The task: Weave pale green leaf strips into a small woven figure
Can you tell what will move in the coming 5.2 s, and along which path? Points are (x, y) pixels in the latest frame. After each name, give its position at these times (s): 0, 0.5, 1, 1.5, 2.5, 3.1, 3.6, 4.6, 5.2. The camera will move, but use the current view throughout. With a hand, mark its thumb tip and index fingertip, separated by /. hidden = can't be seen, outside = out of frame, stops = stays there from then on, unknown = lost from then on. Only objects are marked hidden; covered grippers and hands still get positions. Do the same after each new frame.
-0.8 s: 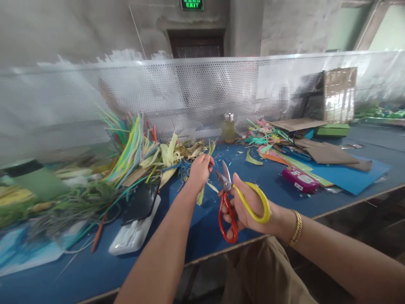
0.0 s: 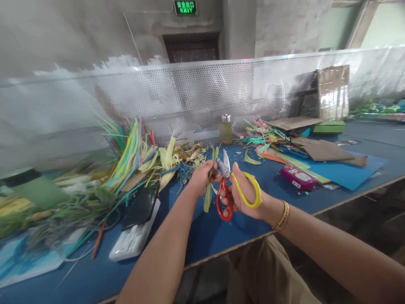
scissors with red and yellow handles: (230, 184) (235, 181) (256, 172) (272, 171) stops
pale green woven leaf strips: (211, 179) (210, 180) (202, 179) (202, 177) (209, 182) (210, 185) (212, 186) (207, 184) (211, 181)
left hand: (216, 161)/(216, 169) (219, 162)/(213, 171) (205, 159)/(204, 164) (204, 159)/(201, 162) (217, 161)/(215, 169) (220, 164)/(221, 168) (216, 166)/(217, 167) (216, 167)/(219, 171) (223, 164)/(223, 170)
right hand: (236, 164)/(217, 183) (234, 160)/(223, 178) (255, 172)/(258, 166) (208, 172)/(208, 168) (216, 163)/(220, 163) (216, 161)/(223, 162) (229, 169)/(223, 165) (225, 157)/(225, 159) (224, 162)/(225, 163)

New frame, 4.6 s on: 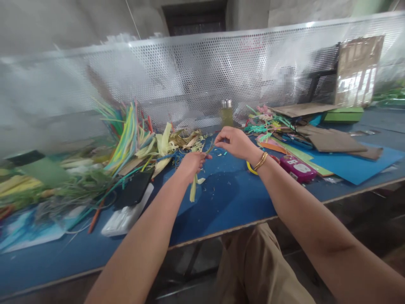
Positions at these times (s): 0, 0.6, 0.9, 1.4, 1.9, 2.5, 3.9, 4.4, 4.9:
left hand: (208, 155)/(210, 159) (213, 152)/(213, 158) (203, 148)/(207, 153) (203, 157)/(204, 162) (210, 150)/(212, 155) (201, 150)/(203, 155) (199, 157)/(202, 162) (213, 153)/(214, 159) (205, 152)/(205, 160)
right hand: (217, 144)/(217, 146) (216, 149)/(218, 151) (211, 155)/(211, 157) (209, 154)/(211, 157) (213, 151)/(215, 152) (209, 160)/(209, 161) (207, 163)/(209, 165) (214, 154)/(215, 156) (206, 153)/(209, 154)

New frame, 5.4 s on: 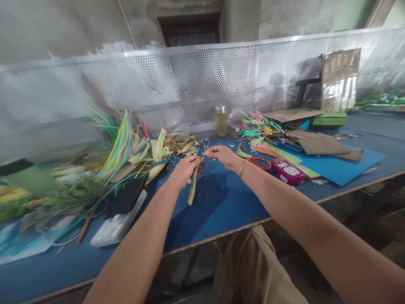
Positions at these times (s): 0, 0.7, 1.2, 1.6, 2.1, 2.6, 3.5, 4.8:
pale green woven leaf strips: (196, 173) (196, 179) (201, 177) (201, 178) (200, 181) (203, 182) (203, 182) (195, 179)
right hand: (204, 155)/(205, 155) (202, 158)/(205, 158) (203, 156)/(206, 157) (201, 160)/(206, 161) (202, 161)/(206, 163) (215, 153)/(214, 148) (207, 163)/(206, 163) (205, 162)/(203, 161)

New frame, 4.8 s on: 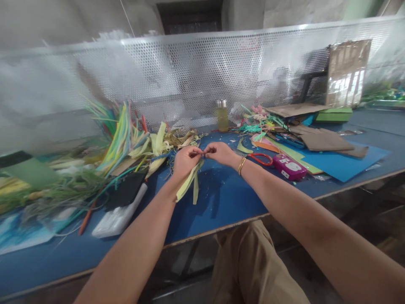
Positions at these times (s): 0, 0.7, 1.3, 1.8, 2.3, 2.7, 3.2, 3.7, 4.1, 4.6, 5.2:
left hand: (201, 156)/(202, 154) (203, 157)/(202, 156) (202, 155)/(200, 157) (202, 156)/(201, 157) (204, 153)/(202, 155) (206, 156)/(199, 155) (210, 158)/(207, 159) (210, 159)/(205, 158) (208, 159)/(203, 157) (206, 159)/(206, 156) (203, 155)/(203, 154)
right hand: (206, 156)/(204, 156) (207, 153)/(207, 154) (214, 143)/(215, 145) (212, 143)/(214, 145) (211, 151)/(211, 152) (209, 151)/(209, 153) (204, 152)/(204, 155) (209, 154)/(209, 156) (210, 157)/(209, 158) (209, 155)/(204, 155) (207, 155)/(206, 156)

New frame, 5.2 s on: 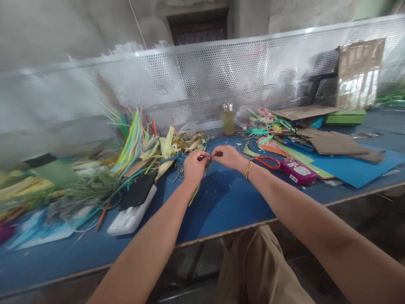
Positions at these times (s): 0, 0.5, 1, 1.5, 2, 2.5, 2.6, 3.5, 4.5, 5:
pale green woven leaf strips: (201, 179) (204, 178) (205, 177) (204, 172) (211, 178) (208, 178) (208, 179) (209, 178) (216, 172) (221, 173)
left hand: (210, 158)/(210, 157) (212, 159)/(211, 159) (211, 161)/(210, 162) (211, 154)/(207, 157) (214, 157)/(211, 161) (212, 156)/(210, 158) (212, 156)/(209, 158) (213, 157)/(210, 156) (210, 152)/(204, 153) (200, 149)/(202, 147)
right hand: (214, 159)/(212, 159) (216, 154)/(213, 154) (217, 147)/(219, 150) (218, 146)/(220, 148) (215, 151)/(217, 152) (217, 148)/(219, 151) (217, 148)/(219, 151) (216, 148)/(219, 150) (210, 155)/(215, 157) (213, 153)/(218, 157)

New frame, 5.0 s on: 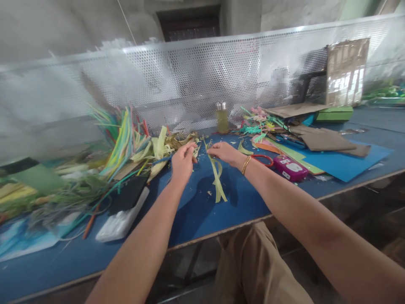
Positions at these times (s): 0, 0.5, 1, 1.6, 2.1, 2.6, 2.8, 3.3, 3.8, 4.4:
scissors with red and yellow handles: (258, 161) (258, 161) (258, 161) (258, 161) (258, 161) (258, 161) (258, 161) (252, 156) (224, 199) (221, 193)
pale green woven leaf strips: (215, 172) (215, 173) (212, 173) (216, 177) (213, 178) (218, 182) stops
left hand: (194, 148)/(196, 146) (208, 158)/(207, 158) (202, 156)/(201, 160) (207, 159)/(206, 165) (207, 158)/(204, 166) (210, 165)/(206, 170) (210, 167)/(205, 169) (210, 167)/(207, 170) (209, 164)/(206, 168) (212, 165)/(209, 167)
right hand: (207, 152)/(212, 156) (205, 153)/(211, 158) (203, 153)/(208, 157) (207, 158)/(213, 159) (206, 158)/(212, 160) (216, 156)/(219, 158) (248, 154)/(248, 153) (249, 163)/(251, 159) (235, 191)/(235, 196) (226, 184)/(233, 199)

